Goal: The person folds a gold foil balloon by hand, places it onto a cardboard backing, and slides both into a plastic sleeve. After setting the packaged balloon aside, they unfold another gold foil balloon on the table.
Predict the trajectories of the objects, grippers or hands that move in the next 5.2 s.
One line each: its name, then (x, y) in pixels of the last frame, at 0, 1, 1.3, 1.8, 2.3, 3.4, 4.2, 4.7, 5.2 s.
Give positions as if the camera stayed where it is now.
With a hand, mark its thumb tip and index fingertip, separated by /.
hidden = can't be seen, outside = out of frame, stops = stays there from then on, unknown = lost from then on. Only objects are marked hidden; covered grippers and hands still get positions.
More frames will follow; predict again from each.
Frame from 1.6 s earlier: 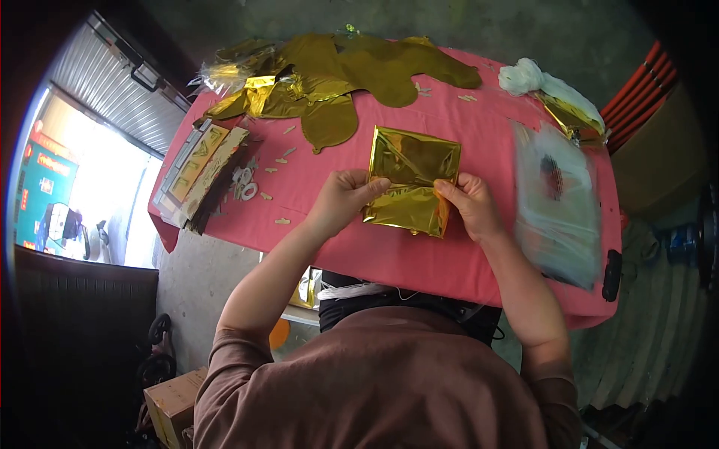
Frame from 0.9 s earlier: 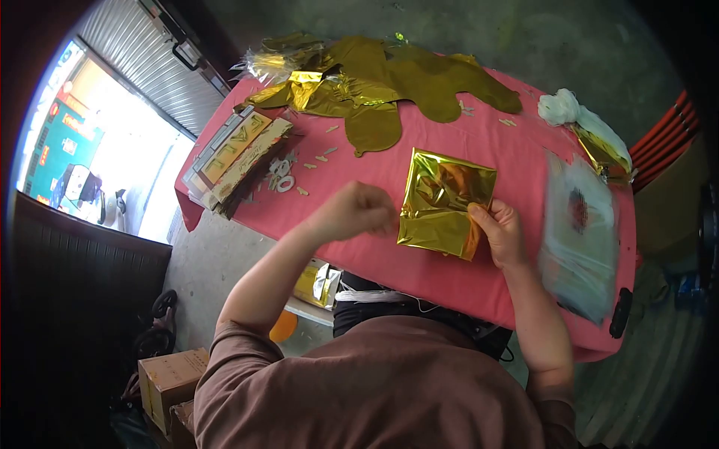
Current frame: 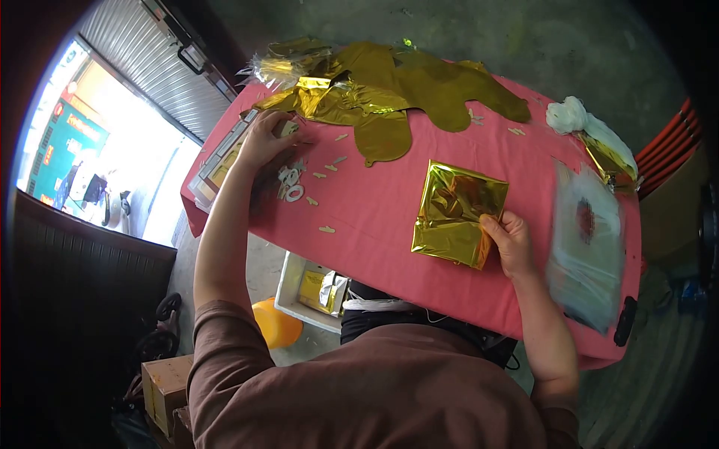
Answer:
folded gold foil balloon: (458, 214) (458, 215) (487, 193) (487, 196) (488, 194) (445, 216) stops
grey cardboard backing card: (234, 161) (249, 148) (271, 138) (431, 224) stops
left hand: (298, 137)/(290, 117) (245, 122)/(237, 108) (202, 89)/(194, 74) (369, 167)/(364, 161) (302, 192)/(291, 194) (424, 223)/(426, 209) (455, 254)/(465, 215) (418, 250)/(433, 223) (440, 262)/(452, 239)
right hand: (485, 217)/(478, 218) (484, 219)/(478, 217) (511, 207)/(502, 203) (513, 208)/(504, 204) (514, 206)/(505, 203) (460, 215)/(460, 221) (459, 235)/(466, 196) (449, 245)/(461, 197) (451, 244)/(461, 198)

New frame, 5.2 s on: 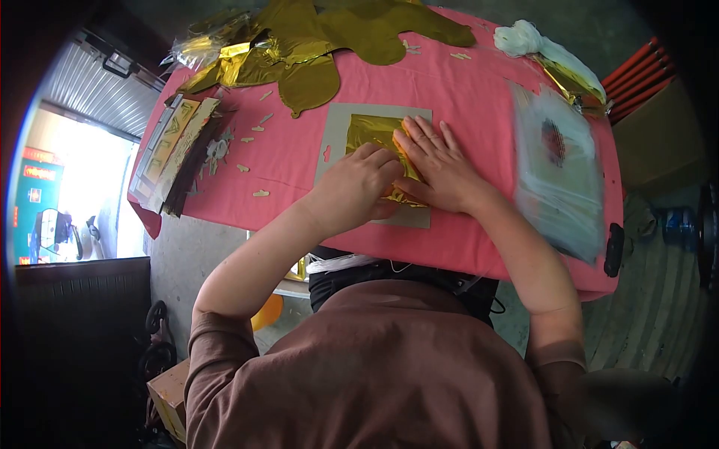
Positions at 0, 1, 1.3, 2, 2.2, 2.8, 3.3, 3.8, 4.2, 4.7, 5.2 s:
left hand: (388, 204)/(397, 175) (388, 185)/(387, 179) (379, 191)/(390, 178) (371, 198)/(389, 181) (366, 201)/(381, 184) (350, 170)/(347, 155) (362, 117)/(352, 115) (355, 147)/(338, 122) (365, 198)/(380, 149) (390, 207)/(407, 178) (387, 206)/(401, 173)
right hand: (399, 182)/(402, 130) (400, 180)/(402, 130) (403, 197)/(399, 142) (412, 203)/(399, 144) (411, 202)/(400, 145) unknown

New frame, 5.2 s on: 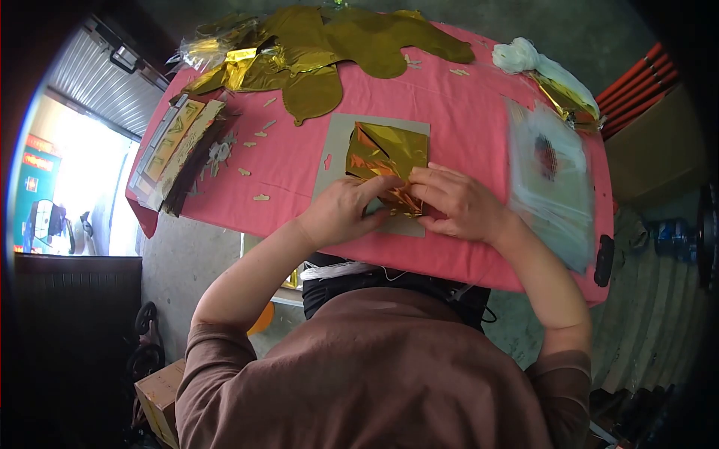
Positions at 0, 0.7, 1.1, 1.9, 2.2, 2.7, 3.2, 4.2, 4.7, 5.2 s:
left hand: (385, 214)/(399, 182) (385, 217)/(400, 181) (384, 218)/(399, 181) (386, 216)/(399, 182) (389, 209)/(400, 182) (392, 207)/(400, 177) (389, 203)/(401, 175) (384, 203)/(394, 156) (382, 244)/(397, 214) (397, 247)/(405, 211)
right hand: (427, 219)/(411, 186) (420, 219)/(423, 209) (422, 228)/(414, 216) (420, 217)/(421, 214) (419, 215)/(423, 212) (418, 214)/(421, 211) (420, 210)/(421, 199) (412, 202)/(417, 195) (411, 201)/(420, 197) (412, 203)/(422, 202)

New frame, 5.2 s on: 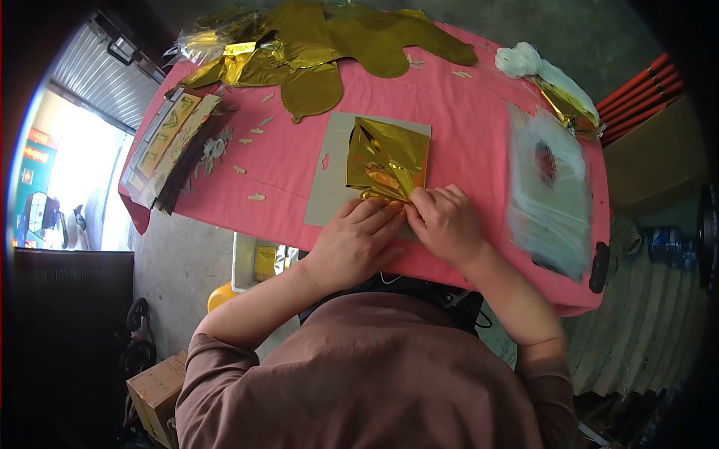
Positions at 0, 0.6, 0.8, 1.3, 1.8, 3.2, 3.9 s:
left hand: (396, 252)/(405, 215) (393, 250)/(401, 217) (390, 252)/(400, 218) (364, 248)/(377, 218) (389, 200)/(407, 171) (384, 181)/(359, 133) (391, 211)/(395, 152)
right hand: (412, 207)/(421, 207) (417, 216)/(418, 216) (419, 221)/(421, 221) (419, 235)/(417, 208) (416, 243)/(416, 212) (400, 181)/(411, 137) (399, 210)/(420, 134)

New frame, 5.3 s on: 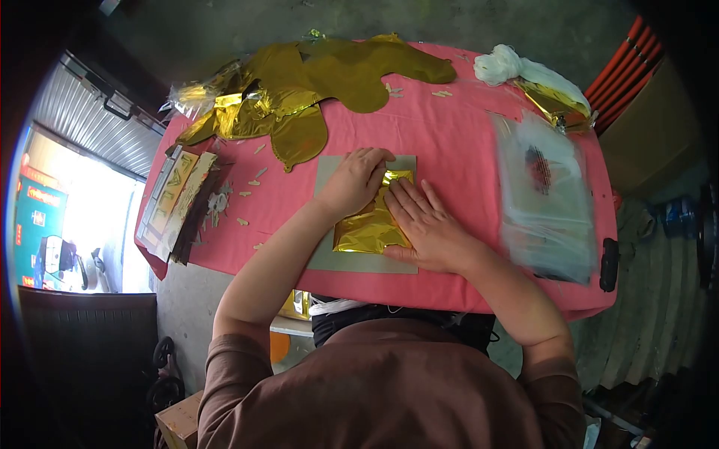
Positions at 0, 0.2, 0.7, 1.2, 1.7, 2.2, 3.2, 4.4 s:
folded gold foil balloon: (375, 213) (375, 213) (376, 213) (375, 213) (374, 213) (372, 212) (412, 202) (413, 201)
left hand: (383, 169)/(389, 159) (385, 170)/(389, 160) (376, 225)/(379, 188) (374, 245)/(375, 191) (376, 246)/(377, 190) (351, 191)/(347, 161) (410, 141)/(402, 131) (486, 189)/(490, 182)
right hand: (383, 250)/(391, 192) (383, 252)/(391, 191) (385, 253)/(391, 192) (426, 242)/(416, 185) (380, 225)/(386, 178) unknown

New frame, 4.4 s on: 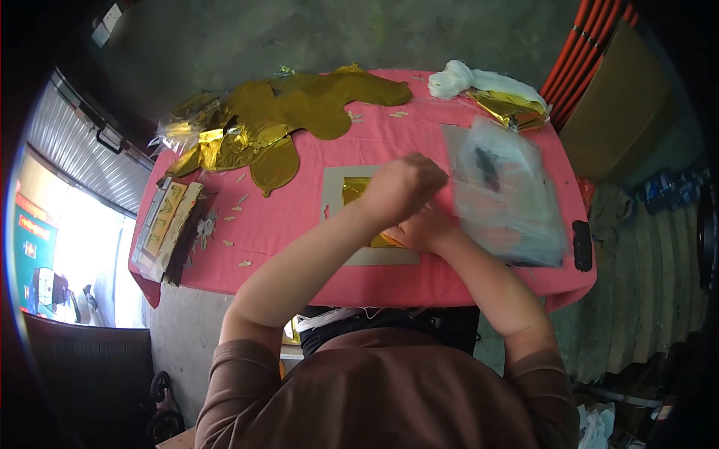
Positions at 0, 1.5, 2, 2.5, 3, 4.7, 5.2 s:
folded gold foil balloon: (376, 211) (371, 212) (360, 214) hidden hidden (357, 215) (357, 215)
grey cardboard backing card: (370, 216) (365, 213) (352, 214) hidden hidden (350, 220) (350, 220)
clear plastic sleeve: (467, 186) (279, 224) (275, 231) (271, 230) (270, 231) (274, 232) (277, 231)
left hand: (436, 189)/(439, 182) (327, 187)/(318, 189) (310, 195)/(305, 200) (307, 210)/(295, 196) (296, 209)/(286, 206) (300, 219)/(289, 216) (308, 222)/(305, 213)

